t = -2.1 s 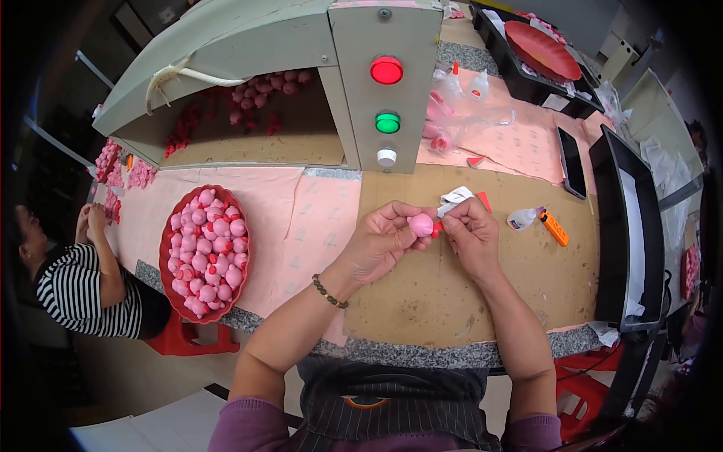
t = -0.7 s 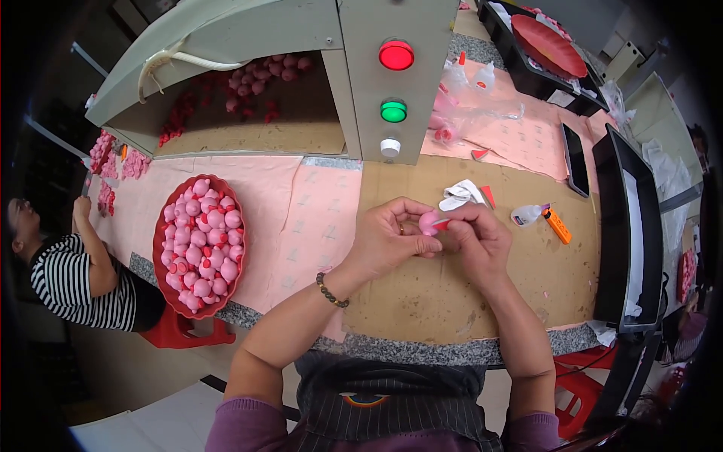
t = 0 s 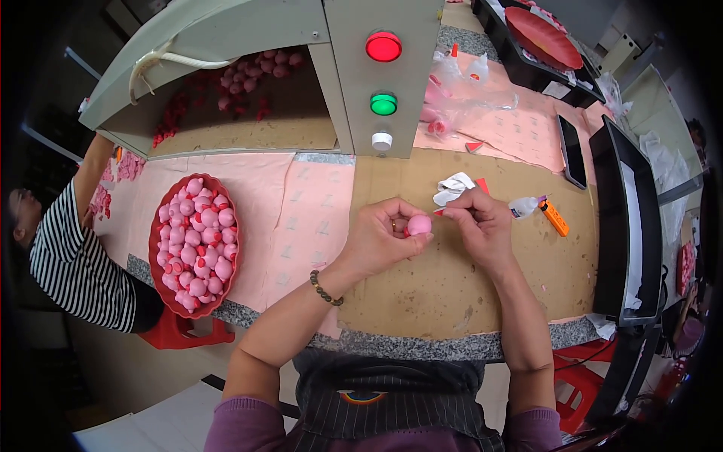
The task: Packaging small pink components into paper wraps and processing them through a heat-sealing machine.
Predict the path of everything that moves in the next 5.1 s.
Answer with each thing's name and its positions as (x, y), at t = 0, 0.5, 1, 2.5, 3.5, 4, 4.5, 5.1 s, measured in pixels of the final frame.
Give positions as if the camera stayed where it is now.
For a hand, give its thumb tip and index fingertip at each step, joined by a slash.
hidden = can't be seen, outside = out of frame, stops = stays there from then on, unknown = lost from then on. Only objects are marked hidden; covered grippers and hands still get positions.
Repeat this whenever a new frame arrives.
small pink toy figure with red parts: (419, 226) (417, 214) (431, 217) hidden hidden (426, 208) (387, 202) (397, 211)
small red-edged scraping blade: (441, 211) (435, 206) hidden hidden hidden hidden (417, 191) (398, 220)
left hand: (425, 239)/(427, 220) (424, 230)/(424, 209) (431, 200)/(435, 212) (421, 179)/(429, 185) (411, 176)/(417, 198) (405, 181)/(413, 193) (381, 179)/(389, 190) (384, 189)/(398, 210)
right hand: (446, 213)/(446, 215) (442, 205)/(442, 209) (450, 210)/(451, 210) (436, 189)/(438, 197) (426, 191)/(430, 205) (438, 182)/(440, 197) (424, 183)/(420, 190) (409, 217)/(405, 219)

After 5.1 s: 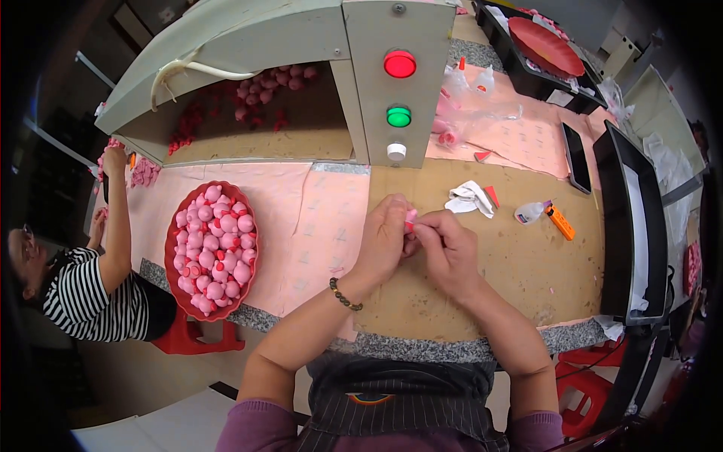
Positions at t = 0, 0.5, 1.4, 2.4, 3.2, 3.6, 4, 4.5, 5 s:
small pink toy figure with red parts: (410, 219) (414, 221) (408, 227) (413, 229) (415, 216) (411, 204) (425, 221) (434, 225) (429, 217)
small red-edged scraping blade: (411, 227) (419, 220) (431, 209) (431, 204) (465, 194) (433, 219) (437, 230) (442, 245) (442, 245)
left hand: (398, 199)/(411, 218) (400, 198)/(414, 219) (403, 197)/(414, 222) (403, 198)/(415, 225) (410, 197)/(415, 207) (396, 192)/(418, 184) (409, 199)/(425, 191) (423, 217)/(434, 208) (420, 216)/(426, 198)
right hand: (421, 224)/(418, 227) (425, 203)/(424, 211) (437, 198)/(435, 206) (442, 201)/(440, 205) (468, 185)/(471, 193) (437, 207)/(440, 211) (418, 224)/(435, 205) (452, 196)/(438, 203) (441, 210)/(439, 210)

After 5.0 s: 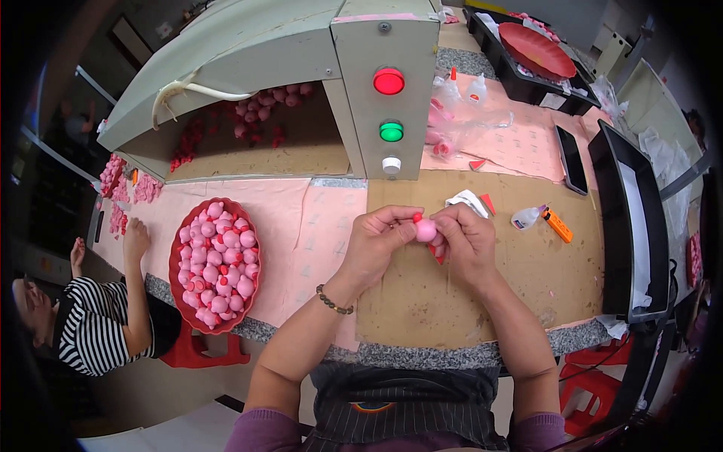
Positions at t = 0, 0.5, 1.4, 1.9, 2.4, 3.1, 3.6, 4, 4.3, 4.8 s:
small pink toy figure with red parts: (425, 229) (420, 227) (410, 213) (424, 223) (430, 235) (436, 242) (429, 234) stops
small red-edged scraping blade: (437, 254) (437, 254) (433, 250) (448, 216) (432, 239) (448, 241) (430, 243) (440, 236) (446, 231) (433, 243)
left hand: (416, 228)/(422, 210) (405, 219)/(415, 204) (401, 215)/(408, 199) (417, 234)/(424, 211) (427, 242)/(434, 223) (432, 245)/(441, 231) (423, 236)/(436, 222) stops
right hand: (436, 222)/(435, 222) (436, 223)/(430, 219) (434, 255)/(447, 247) (458, 218)/(458, 208) (443, 236)/(443, 235) (459, 240)/(462, 240) (443, 236)/(443, 237) (448, 236)/(449, 235) (453, 230)/(456, 228) (446, 239)/(446, 239)

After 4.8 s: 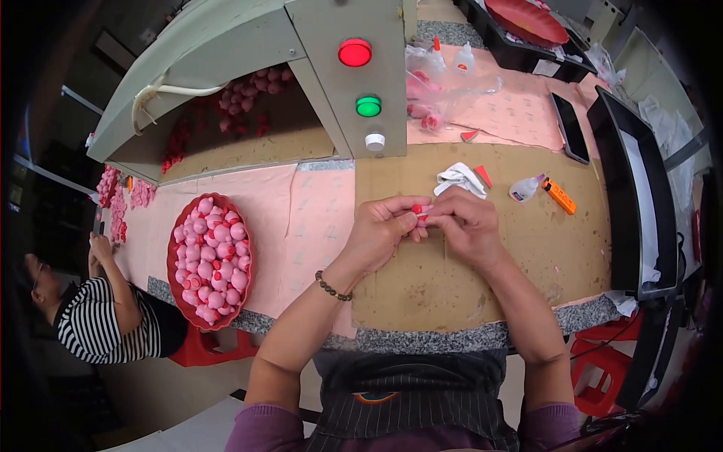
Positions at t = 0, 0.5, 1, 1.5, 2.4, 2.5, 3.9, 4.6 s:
small pink toy figure with red parts: (420, 214) (397, 211) (427, 229) (410, 223) hidden hidden (436, 196) (438, 196)
small red-edged scraping blade: (424, 220) (442, 201) (434, 217) (437, 229) hidden hidden (442, 208) hidden
left hand: (415, 215)/(427, 201) (383, 186)/(412, 200) (413, 191)/(432, 227) (398, 185)/(423, 217) (436, 178)/(454, 192) (441, 179)/(458, 193) (419, 171)/(442, 188) (417, 168)/(440, 185)
right hand: (438, 216)/(438, 215) (448, 197)/(446, 199) (440, 209)/(441, 210) (434, 216)/(437, 218) (448, 183)/(454, 185) (449, 183)/(455, 185) (448, 192)/(452, 195) (446, 186)/(445, 187)

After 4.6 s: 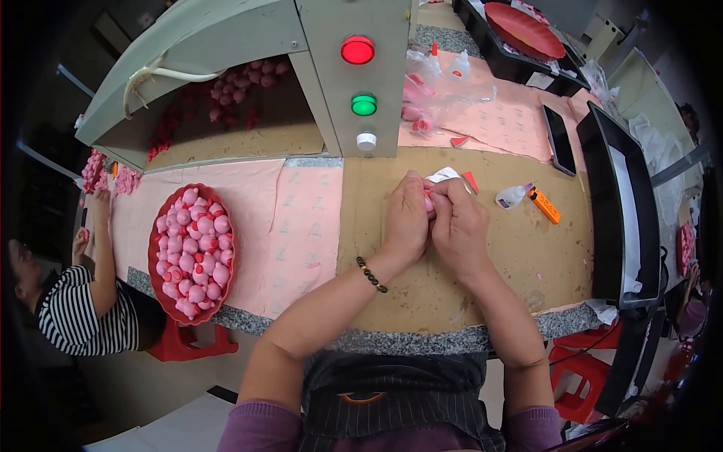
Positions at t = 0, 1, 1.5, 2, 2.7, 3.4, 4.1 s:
small pink toy figure with red parts: (428, 202) (435, 202) (425, 208) (429, 209) (431, 186) (428, 183) (415, 182)
left hand: (409, 173)/(431, 191) (420, 182)/(435, 199) (411, 180)/(431, 196) (412, 180)/(432, 197) (414, 174)/(430, 168) (411, 176)/(423, 170) (397, 173)/(414, 168)
right hand: (438, 193)/(438, 194) (441, 188)/(440, 189) (438, 195)/(433, 195) (439, 192)/(436, 192) (456, 192)/(449, 186) (452, 192)/(446, 187) (449, 195)/(444, 189)

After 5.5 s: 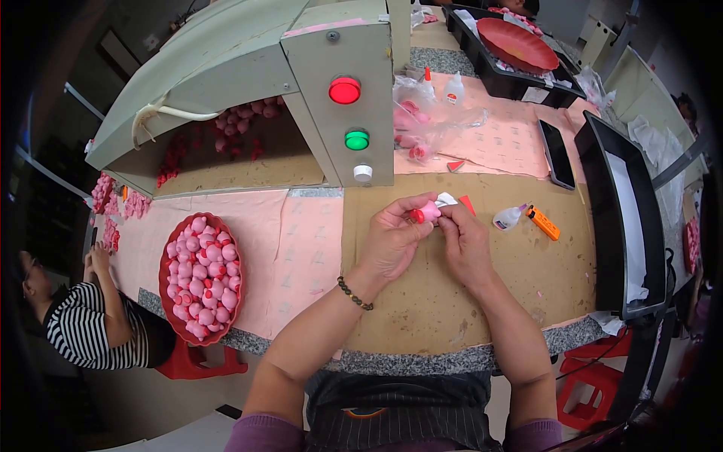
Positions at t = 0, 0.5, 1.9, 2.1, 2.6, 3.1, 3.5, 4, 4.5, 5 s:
small pink toy figure with red parts: (428, 212) (432, 209) (427, 212) (424, 210) (417, 212) (418, 216) (424, 227) (415, 226) (421, 222) (423, 227)
small red-edged scraping blade: hidden hidden (446, 208) (446, 211) (442, 213) (440, 217) (435, 220) (431, 221) (438, 215) (437, 221)
left hand: (429, 224)/(428, 198) (430, 222)/(429, 194) (435, 224)/(433, 198) (417, 206)/(424, 192) (400, 196)/(423, 196) (390, 191)/(428, 206) (405, 195)/(436, 223) (410, 199)/(425, 224) (409, 197)/(430, 221) (414, 199)/(427, 228)
right hand: (446, 218)/(441, 210) (454, 212)/(447, 206) (453, 211)/(453, 200) (450, 214)/(451, 203) (454, 211)/(454, 205) (450, 215)/(451, 211) (443, 218)/(444, 216) stops

